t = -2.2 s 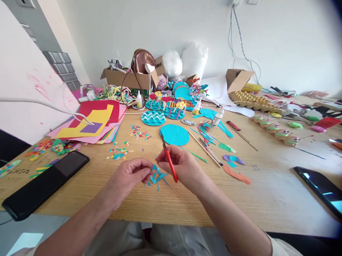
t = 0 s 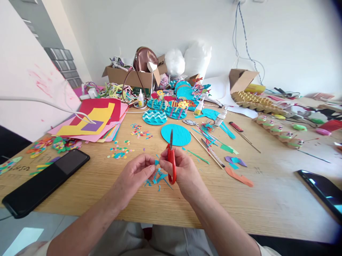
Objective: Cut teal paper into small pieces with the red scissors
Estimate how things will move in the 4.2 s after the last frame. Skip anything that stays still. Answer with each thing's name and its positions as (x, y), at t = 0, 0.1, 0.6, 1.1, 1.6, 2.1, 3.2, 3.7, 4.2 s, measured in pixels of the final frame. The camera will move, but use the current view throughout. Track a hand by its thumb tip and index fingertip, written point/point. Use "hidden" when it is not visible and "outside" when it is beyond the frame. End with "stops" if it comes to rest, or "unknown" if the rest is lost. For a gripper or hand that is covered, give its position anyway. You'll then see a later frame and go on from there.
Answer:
red-handled scissors: (172, 156) (169, 156) (175, 181) (174, 182) (173, 181) (183, 181) hidden hidden (194, 187)
small teal paper piece: (157, 163) (155, 162) (151, 161) (153, 163) (153, 164) (145, 154) hidden hidden hidden
left hand: (157, 166)/(156, 169) (157, 165)/(156, 170) (152, 163)/(151, 165) (155, 165)/(153, 167) (155, 166)/(153, 169) (145, 157)/(145, 156) (138, 128)/(138, 131) (138, 128)/(141, 131) (150, 124)/(148, 127)
right hand: (158, 162)/(163, 157) (157, 161)/(162, 157) (165, 179)/(178, 186) (165, 180)/(179, 189) (164, 179)/(178, 189) (183, 178)/(186, 185) unknown

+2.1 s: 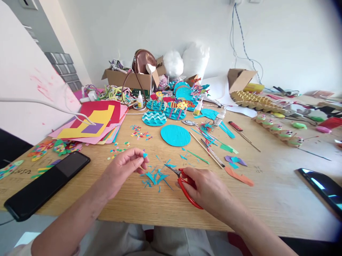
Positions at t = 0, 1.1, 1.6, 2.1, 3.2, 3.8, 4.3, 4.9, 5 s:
red-handled scissors: (183, 182) hidden hidden (194, 188) (190, 170) (172, 161) (171, 160) (170, 160) (168, 161)
left hand: (145, 158)/(145, 158) (138, 130)/(138, 133) (138, 130)/(140, 132) (149, 126)/(148, 128) (155, 173)/(155, 179) (150, 166)/(153, 170) (151, 165)/(159, 169) (157, 168)/(163, 171) (159, 169)/(164, 173)

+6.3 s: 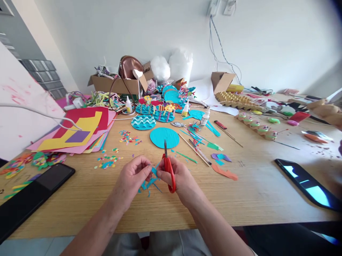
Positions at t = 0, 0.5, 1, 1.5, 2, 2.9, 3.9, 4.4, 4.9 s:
red-handled scissors: (168, 164) (166, 165) (168, 163) (167, 189) (161, 196) (166, 196) (187, 177) (179, 170) (168, 170)
small teal paper piece: (154, 170) (154, 173) (154, 172) (148, 166) (150, 168) (153, 173) (168, 174) (170, 173) (159, 174)
left hand: (153, 166)/(152, 170) (152, 174)/(151, 177) (153, 176)/(150, 180) (146, 169)/(146, 176) (149, 172)/(149, 179) (154, 171)/(153, 173) (170, 172)/(167, 176) (170, 172)/(170, 177) (159, 175)/(157, 179)
right hand: (155, 173)/(161, 168) (155, 173)/(161, 169) (156, 171)/(162, 166) (157, 183)/(166, 193) (154, 188)/(164, 201) (163, 190)/(170, 202) (179, 182)/(181, 181) (170, 175)/(173, 174) (160, 177)/(163, 173)

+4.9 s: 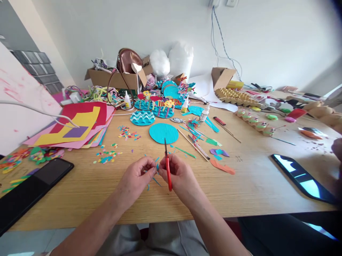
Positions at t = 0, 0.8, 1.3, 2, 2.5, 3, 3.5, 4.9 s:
red-handled scissors: (167, 164) (167, 189) (165, 189) (164, 188) (166, 188) (161, 174) (160, 172) (160, 171)
small teal paper piece: (158, 168) (149, 165) (151, 166) (149, 167) (145, 166) (147, 171) (148, 174) (147, 171)
left hand: (158, 169)/(156, 173) (152, 165)/(149, 169) (153, 167)/(150, 170) (151, 168)/(149, 171) (146, 166)/(144, 168) (141, 177)/(150, 175) (139, 175)/(148, 171) (146, 174)/(144, 180)
right hand: (159, 171)/(162, 167) (160, 184)/(170, 196) (157, 185)/(168, 197) (160, 187)/(168, 198) (156, 185)/(164, 199) (148, 178)/(153, 179) (147, 178)/(153, 175) (152, 176)/(156, 176)

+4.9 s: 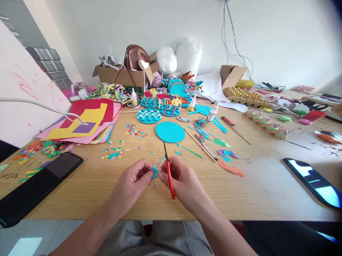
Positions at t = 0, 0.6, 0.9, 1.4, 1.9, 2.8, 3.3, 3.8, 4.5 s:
red-handled scissors: (168, 169) (169, 188) (168, 187) (168, 187) (167, 189) (175, 185) (183, 183) (187, 176) (200, 179)
left hand: (155, 172)/(153, 178) (154, 166)/(152, 170) (153, 168)/(153, 172) (154, 169)/(154, 172) (153, 173)/(153, 175) (138, 157)/(138, 159) (141, 126)/(140, 126) (140, 129)/(141, 130) (171, 174)/(172, 173)
right hand: (160, 174)/(164, 175) (164, 188)/(174, 194) (162, 188)/(174, 194) (163, 187)/(175, 196) (161, 190)/(174, 197) (171, 183)/(181, 193) (178, 180)/(186, 189) (182, 174)/(189, 185) (191, 176)/(197, 187)

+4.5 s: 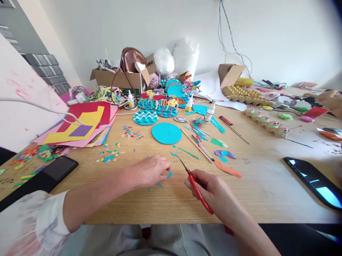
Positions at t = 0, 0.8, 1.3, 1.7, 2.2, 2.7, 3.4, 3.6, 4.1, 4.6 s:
red-handled scissors: (193, 181) (193, 179) (199, 170) (200, 179) (199, 186) (200, 189) (168, 171) (169, 166) (162, 165) (162, 194)
teal paper offcut: (170, 175) (178, 206) (173, 232) (169, 253) hidden hidden (155, 175) (154, 174) (153, 175) (147, 165)
left hand: (165, 177)/(167, 176) (168, 170)/(169, 173) (167, 168)/(173, 174) (158, 245)/(166, 255) (166, 251)/(171, 254) (164, 254)/outside (153, 177)/(153, 178) (151, 174)/(153, 175) (151, 177)/(152, 184) (146, 168)/(146, 177)
right hand: (185, 179)/(191, 190) (185, 177)/(190, 188) (189, 168)/(194, 177) (191, 177)/(193, 185) (189, 186)/(191, 193) (188, 190)/(193, 196) (153, 177)/(160, 175) (155, 175)/(162, 170) (154, 171)/(156, 168) (157, 189)/(165, 201)

